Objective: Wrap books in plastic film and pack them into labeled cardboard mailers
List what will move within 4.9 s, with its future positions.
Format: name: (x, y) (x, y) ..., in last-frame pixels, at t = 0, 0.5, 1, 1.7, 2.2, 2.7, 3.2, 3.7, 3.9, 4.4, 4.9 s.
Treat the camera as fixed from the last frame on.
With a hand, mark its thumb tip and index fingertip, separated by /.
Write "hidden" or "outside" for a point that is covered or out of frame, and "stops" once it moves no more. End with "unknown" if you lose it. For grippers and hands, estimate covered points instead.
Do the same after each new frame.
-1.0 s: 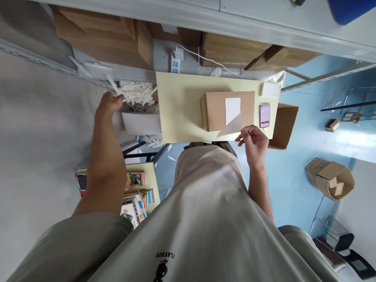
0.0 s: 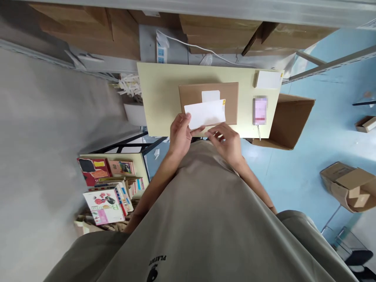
white shipping label: (205, 114) (219, 117) (220, 122) (210, 102) (211, 106) stops
left hand: (192, 114)/(189, 121) (205, 117)/(199, 121) (217, 122)/(209, 117) (205, 101)/(201, 105) (203, 107)/(202, 111) (204, 107)/(202, 111) (204, 108)/(202, 112) (204, 109)/(203, 113) (204, 109)/(204, 112) (204, 110)/(204, 113) (206, 118)/(204, 108)
right hand: (208, 131)/(208, 134) (241, 114)/(239, 116) (229, 119)/(229, 123) (215, 100)/(218, 106) (215, 105)/(218, 110) (215, 106)/(216, 109) (217, 107)/(217, 111) (216, 116)/(219, 110) (215, 112)/(216, 112) (208, 115)/(208, 118) (207, 108)/(206, 110)

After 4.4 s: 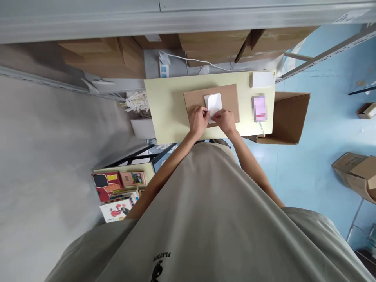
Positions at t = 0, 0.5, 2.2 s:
white shipping label: (214, 107) (214, 107) (246, 166)
brown cardboard mailer: (211, 106) (211, 106) (250, 167)
left hand: (208, 112)/(208, 114) (210, 120)/(207, 110) (233, 169)/(227, 166)
right hand: (211, 117)/(212, 119) (210, 110)/(210, 112) (268, 163)/(261, 150)

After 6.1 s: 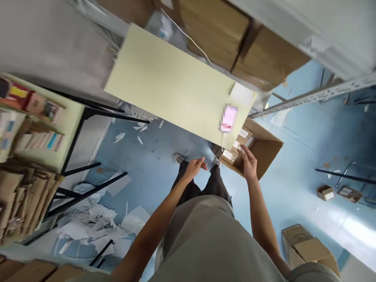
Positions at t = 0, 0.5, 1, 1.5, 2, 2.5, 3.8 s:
left hand: (205, 157)/(205, 165) (9, 154)/(40, 142) outside outside outside outside outside
right hand: (241, 151)/(240, 145) (78, 140)/(98, 124) outside outside outside outside outside

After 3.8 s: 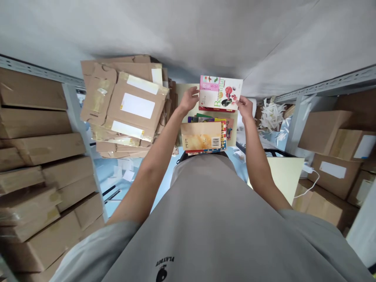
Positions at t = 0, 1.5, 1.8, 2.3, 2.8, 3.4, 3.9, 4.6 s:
orange book with green title panel: (201, 136) (238, 166) (259, 190) (286, 214) (294, 228) (301, 226) (300, 234) (302, 247)
left hand: (204, 91)/(198, 87) (227, 149)/(232, 140) (251, 189)/(248, 176) (289, 224)/(281, 208) (294, 227)/(294, 205) (301, 234)/(292, 221) (300, 229)/(299, 209) (303, 246)/(295, 233)
right hand: (232, 96)/(233, 97) (245, 178)/(244, 171) (264, 203)/(258, 194) (290, 227)/(284, 212) (300, 244)/(288, 226) (303, 244)/(298, 226) (308, 249)/(297, 232) (307, 264)/(300, 251)

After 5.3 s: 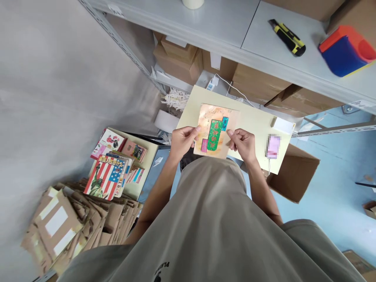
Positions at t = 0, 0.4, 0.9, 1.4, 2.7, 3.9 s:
orange book with green title panel: (216, 132) (210, 140) (211, 122) (214, 128) (201, 106) (201, 106)
translucent plastic wrapping sheet: hidden hidden hidden hidden (180, 112) (172, 107)
left hand: (201, 127)/(198, 137) (188, 125)/(196, 134) (219, 139)/(213, 126) (200, 131)/(198, 127) (179, 126)/(177, 126) (178, 122)/(180, 123)
right hand: (228, 129)/(231, 140) (243, 129)/(225, 138) (212, 133)/(210, 129) (223, 128)/(219, 126) (176, 110)/(177, 110) (171, 106)/(177, 108)

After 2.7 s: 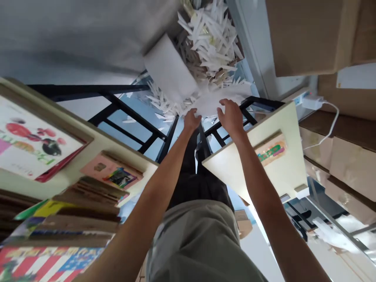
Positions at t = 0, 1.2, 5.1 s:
translucent plastic wrapping sheet: (216, 102) (212, 87) (332, 268)
left hand: (200, 117)/(195, 110) (208, 121)/(207, 121) outside
right hand: (220, 108)/(218, 103) (215, 92)/(218, 93) outside

